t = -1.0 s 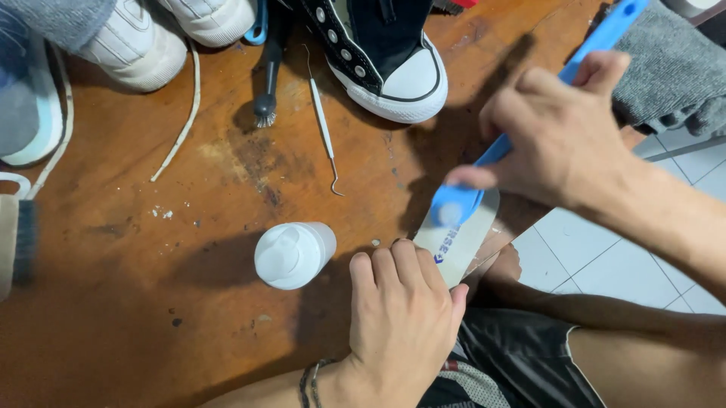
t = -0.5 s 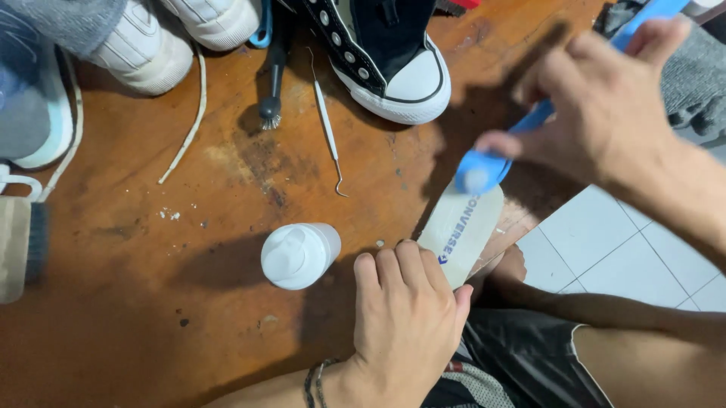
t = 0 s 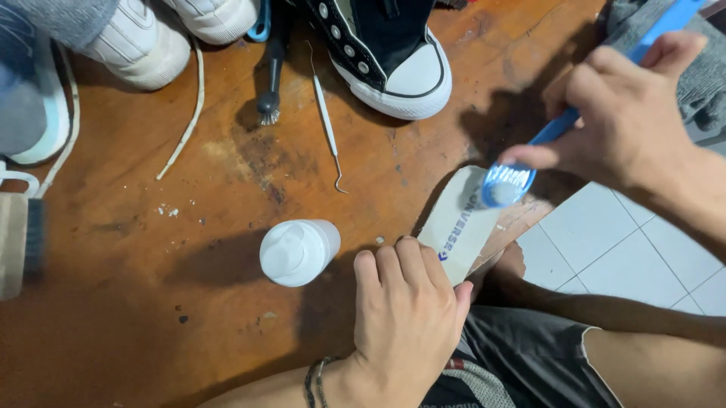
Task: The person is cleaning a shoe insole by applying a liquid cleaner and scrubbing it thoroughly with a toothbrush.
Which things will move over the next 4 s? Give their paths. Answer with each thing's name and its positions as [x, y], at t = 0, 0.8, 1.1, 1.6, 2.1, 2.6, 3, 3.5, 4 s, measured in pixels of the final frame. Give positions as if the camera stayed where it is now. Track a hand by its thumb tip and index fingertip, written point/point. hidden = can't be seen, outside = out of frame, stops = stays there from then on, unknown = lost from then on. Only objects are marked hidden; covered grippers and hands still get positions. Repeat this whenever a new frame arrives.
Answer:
blue long-handled brush: [592, 100] [602, 73] [687, 86] [604, 128] [602, 111] stops
grey cleaning cloth: [698, 74] [698, 74] [698, 74] [698, 74] [698, 74] [447, 256] [437, 251] [445, 213] [424, 285]
cream Converse insole: [439, 267] [437, 263] [445, 254] [452, 255] [455, 241] [443, 248] [450, 248] [443, 264] [440, 256]
left hand: [470, 284]/[418, 270] [468, 286]/[418, 274] [487, 263]/[421, 254] [497, 356]/[411, 286] [493, 291]/[410, 232] [477, 282]/[413, 266] [478, 282]/[408, 254] [493, 385]/[375, 288] [432, 364]/[368, 321]
right hand: [497, 186]/[548, 129] [521, 128]/[587, 77] [609, 42]/[680, 75] [574, 122]/[585, 126] [609, 78]/outside [506, 245]/[462, 222] [477, 234]/[441, 213] [481, 220]/[449, 201] [454, 310]/[424, 283]

